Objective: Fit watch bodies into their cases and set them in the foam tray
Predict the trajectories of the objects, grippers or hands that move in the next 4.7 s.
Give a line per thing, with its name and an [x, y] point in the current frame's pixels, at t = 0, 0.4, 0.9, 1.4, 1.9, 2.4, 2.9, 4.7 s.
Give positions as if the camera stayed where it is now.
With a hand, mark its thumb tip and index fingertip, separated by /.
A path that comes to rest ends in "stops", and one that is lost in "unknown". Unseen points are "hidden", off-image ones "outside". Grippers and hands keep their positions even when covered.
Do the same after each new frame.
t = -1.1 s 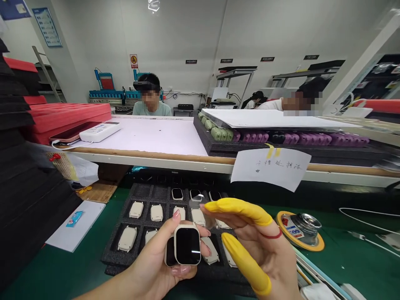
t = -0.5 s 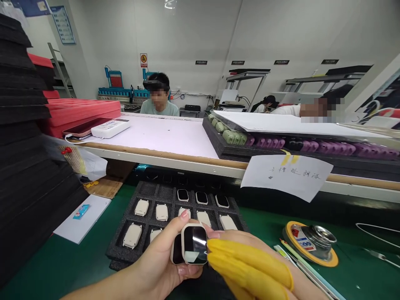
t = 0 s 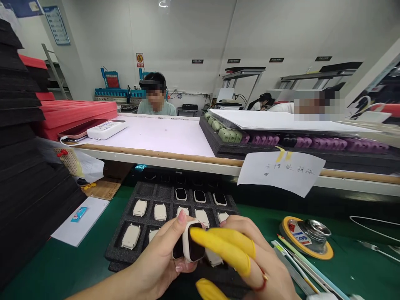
cream smartwatch body: [194, 242] [207, 248] [204, 215] [180, 201] [165, 191] stops
cream smartwatch body: [178, 247] [175, 239] [178, 242] [211, 292] [191, 234] [189, 244] [191, 245] [145, 189]
left hand: [188, 210]/[198, 231] [192, 213]/[194, 233] [193, 217]/[193, 232] [227, 261]/outside [188, 203]/[205, 222] [191, 208]/[213, 234] [191, 210]/[211, 235] outside
right hand: [197, 271]/[191, 236] [191, 259]/[194, 232] [194, 230]/[193, 192] [160, 183]/[162, 179] [191, 261]/[193, 238] [249, 214]/[252, 206] [237, 270]/[223, 247] [169, 190]/[169, 185]

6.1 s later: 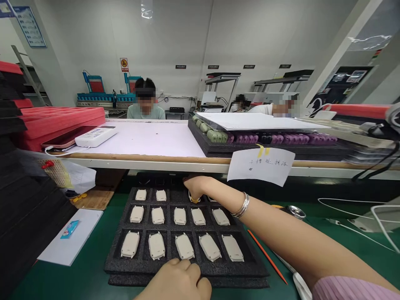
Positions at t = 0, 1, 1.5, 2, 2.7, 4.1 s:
cream smartwatch body: hidden hidden hidden hidden [225, 229] [226, 244]
cream smartwatch body: [194, 197] hidden hidden hidden [214, 227] [215, 242]
cream smartwatch body: hidden [213, 192] hidden hidden [205, 225] [205, 240]
cream smartwatch body: hidden hidden hidden hidden [191, 226] [191, 241]
right hand: [186, 197]/[185, 191] [208, 191]/[206, 185] unknown

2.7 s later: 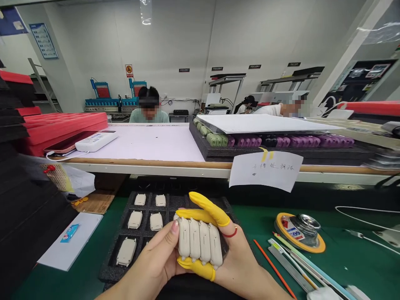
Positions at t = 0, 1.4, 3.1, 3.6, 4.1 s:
cream smartwatch body: [215, 245] [216, 264] [216, 257] [219, 262] [219, 262]
cream smartwatch body: [205, 242] [205, 260] stops
cream smartwatch body: [194, 239] [193, 257] [195, 263] [194, 255] [196, 258]
cream smartwatch body: [184, 238] [182, 254] [185, 268] [183, 253] [185, 254]
left hand: [181, 219]/[200, 219] [213, 284]/[210, 240] [205, 268]/[209, 225] [220, 293]/[203, 219] [202, 270]/[208, 235]
right hand: [178, 270]/[189, 200] [182, 282]/[184, 216] outside/[181, 207] [182, 277]/[188, 222] [183, 294]/[192, 211]

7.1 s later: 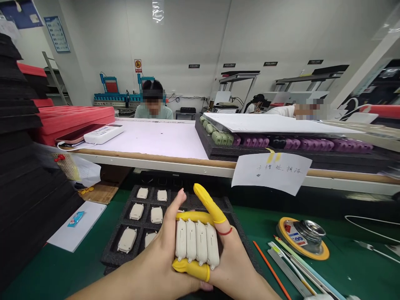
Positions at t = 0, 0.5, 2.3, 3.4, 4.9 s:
cream smartwatch body: [212, 245] [194, 238] [185, 238] [196, 239] [213, 201]
cream smartwatch body: [201, 242] [185, 234] [174, 241] [178, 224] [182, 233]
cream smartwatch body: [191, 240] [178, 232] [168, 238] [167, 226] [171, 235]
cream smartwatch body: [181, 239] [170, 231] [162, 232] [159, 225] [165, 239]
left hand: [209, 285]/[179, 191] [201, 243]/[196, 222] [173, 224]/[190, 224] [188, 224]/[179, 216] [174, 206]/[189, 230]
right hand: [174, 265]/[182, 211] [179, 247]/[174, 211] [221, 272]/[202, 244] [196, 245]/[192, 213] [185, 245]/[186, 240]

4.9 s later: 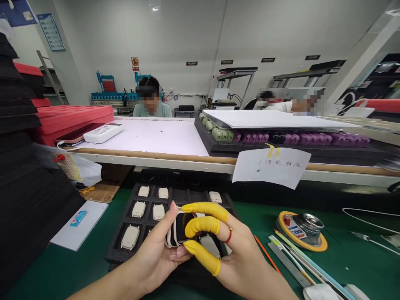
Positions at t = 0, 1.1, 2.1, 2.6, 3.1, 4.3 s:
cream smartwatch body: [186, 227] [188, 233] [191, 232] [199, 195] stops
cream smartwatch body: [174, 231] [177, 240] [175, 235] [178, 231] [189, 232] [194, 240]
cream smartwatch body: [169, 235] [169, 244] [166, 226] [169, 240] [174, 239] [177, 247]
left hand: [177, 202]/[192, 225] [180, 204]/[199, 226] [183, 207]/[189, 218] [183, 209]/[190, 224] [182, 203]/[198, 224] [186, 209]/[208, 231]
right hand: [189, 239]/[190, 235] [216, 261]/[193, 245] [193, 243]/[188, 212] [203, 195]/[201, 187] [193, 250]/[197, 240] [225, 208]/[226, 208]

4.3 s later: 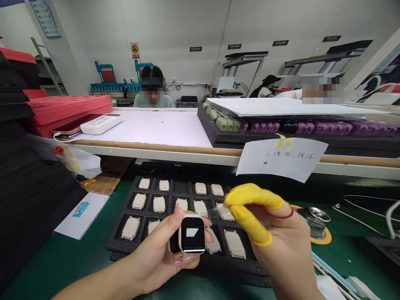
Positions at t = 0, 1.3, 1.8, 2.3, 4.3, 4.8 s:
cream smartwatch body: [193, 234] [189, 227] [186, 185] [176, 185] stops
cream smartwatch body: [175, 241] [169, 229] [192, 268] hidden [186, 229] [193, 234]
left hand: [185, 203]/[208, 225] [179, 200]/[188, 212] [210, 239]/[210, 254] unknown
right hand: [228, 203]/[228, 202] [181, 239]/[185, 207] [182, 188]/[184, 180] [191, 185]/[184, 177] unknown

